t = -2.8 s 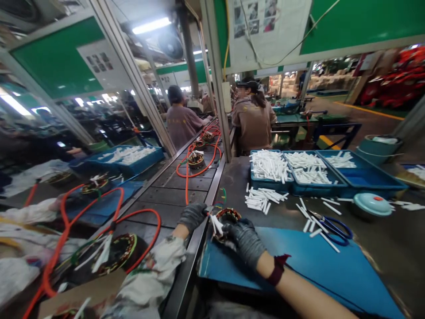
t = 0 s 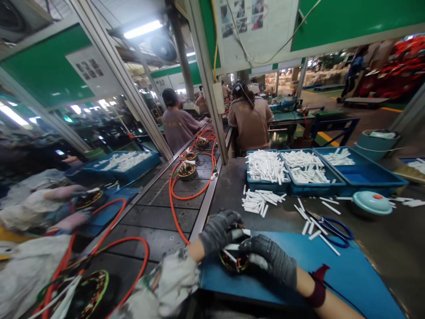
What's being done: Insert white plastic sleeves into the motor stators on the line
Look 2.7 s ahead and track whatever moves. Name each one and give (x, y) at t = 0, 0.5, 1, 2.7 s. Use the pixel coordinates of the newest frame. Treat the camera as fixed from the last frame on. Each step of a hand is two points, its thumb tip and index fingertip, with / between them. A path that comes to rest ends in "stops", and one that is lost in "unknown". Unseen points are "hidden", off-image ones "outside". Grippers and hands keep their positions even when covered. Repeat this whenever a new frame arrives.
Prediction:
motor stator with orange cable: (234, 253) (235, 256) (237, 260) (228, 230)
left hand: (242, 233)/(243, 222) (238, 249)/(247, 237) (250, 256)/(257, 247) (242, 243)/(235, 218)
right hand: (247, 255)/(237, 249) (243, 249)/(235, 250) (241, 255)/(239, 249) (295, 206)/(299, 206)

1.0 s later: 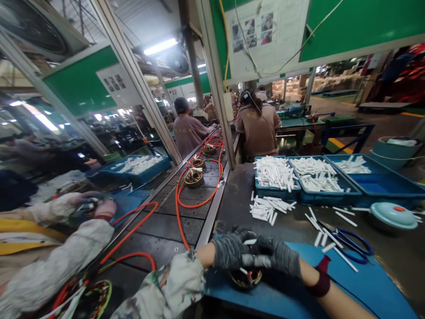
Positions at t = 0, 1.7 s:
motor stator with orange cable: (246, 269) (236, 237)
left hand: (259, 265)/(266, 257) (250, 251)/(243, 225)
right hand: (250, 263)/(247, 256) (306, 216)/(310, 216)

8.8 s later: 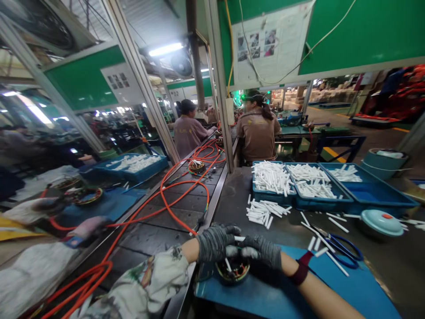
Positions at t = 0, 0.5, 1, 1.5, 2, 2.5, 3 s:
motor stator with orange cable: (232, 265) (234, 267) (236, 265) (238, 255) (235, 249) (241, 251) (233, 236)
left hand: (238, 253)/(244, 244) (240, 252)/(242, 254) (244, 255)/(250, 247) (249, 233)/(247, 231) (232, 273)/(238, 249) (254, 275)/(252, 252) (243, 253)/(242, 236)
right hand: (241, 255)/(230, 248) (236, 251)/(233, 249) (241, 251)/(236, 248) (261, 245)/(257, 240) (238, 252)/(238, 257) (267, 264)/(262, 283) unknown

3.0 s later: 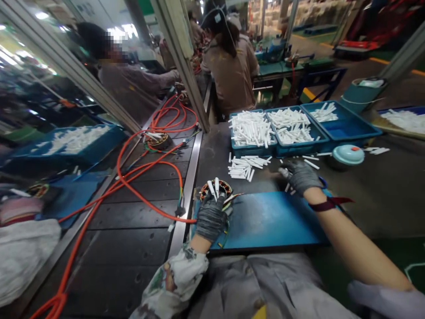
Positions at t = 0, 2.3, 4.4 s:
motor stator with orange cable: (216, 196) hidden (93, 277)

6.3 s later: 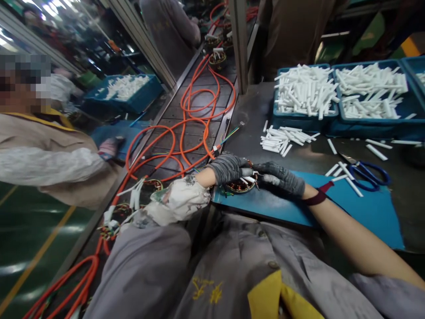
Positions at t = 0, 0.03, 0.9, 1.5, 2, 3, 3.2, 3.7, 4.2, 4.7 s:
motor stator with orange cable: (240, 178) (240, 178) (239, 181) (242, 180) (242, 183) (249, 180) (246, 178) (251, 180) stops
left hand: (251, 172)/(248, 171) (250, 172)/(247, 171) (245, 180)/(239, 180) (250, 165)/(253, 150) (244, 174)/(252, 172) (261, 164)/(262, 151) (244, 176)/(245, 159) (242, 194)/(253, 185) (253, 198)/(254, 180) (255, 199)/(257, 177)
right hand: (261, 178)/(248, 168) (259, 179)/(246, 168) (244, 180)/(243, 174) (268, 185)/(262, 178) (254, 180)/(247, 177) (273, 171)/(270, 168) (256, 180)/(262, 176) (269, 180)/(269, 199) (265, 181)/(270, 202) (285, 155)/(281, 155)

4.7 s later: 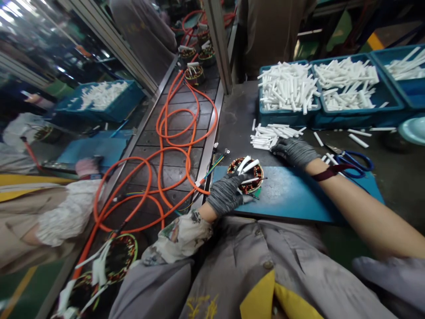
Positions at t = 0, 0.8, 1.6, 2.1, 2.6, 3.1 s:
motor stator with orange cable: (245, 176) (242, 164) (241, 165) (202, 167) (159, 179) (124, 189)
left hand: (251, 199)/(250, 176) (250, 182)/(248, 164) (255, 182)/(252, 165) (218, 157)/(216, 148) unknown
right hand: (275, 151)/(272, 152) (268, 160)/(264, 158) (267, 165)/(261, 165) (276, 177)/(274, 156) (283, 181)/(277, 168) (287, 193)/(279, 184)

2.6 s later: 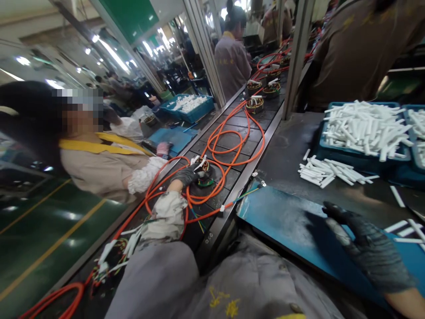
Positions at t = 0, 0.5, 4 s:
motor stator with orange cable: (224, 174) (197, 173) (197, 173)
right hand: (332, 224)/(327, 208) (333, 241)/(323, 227) unknown

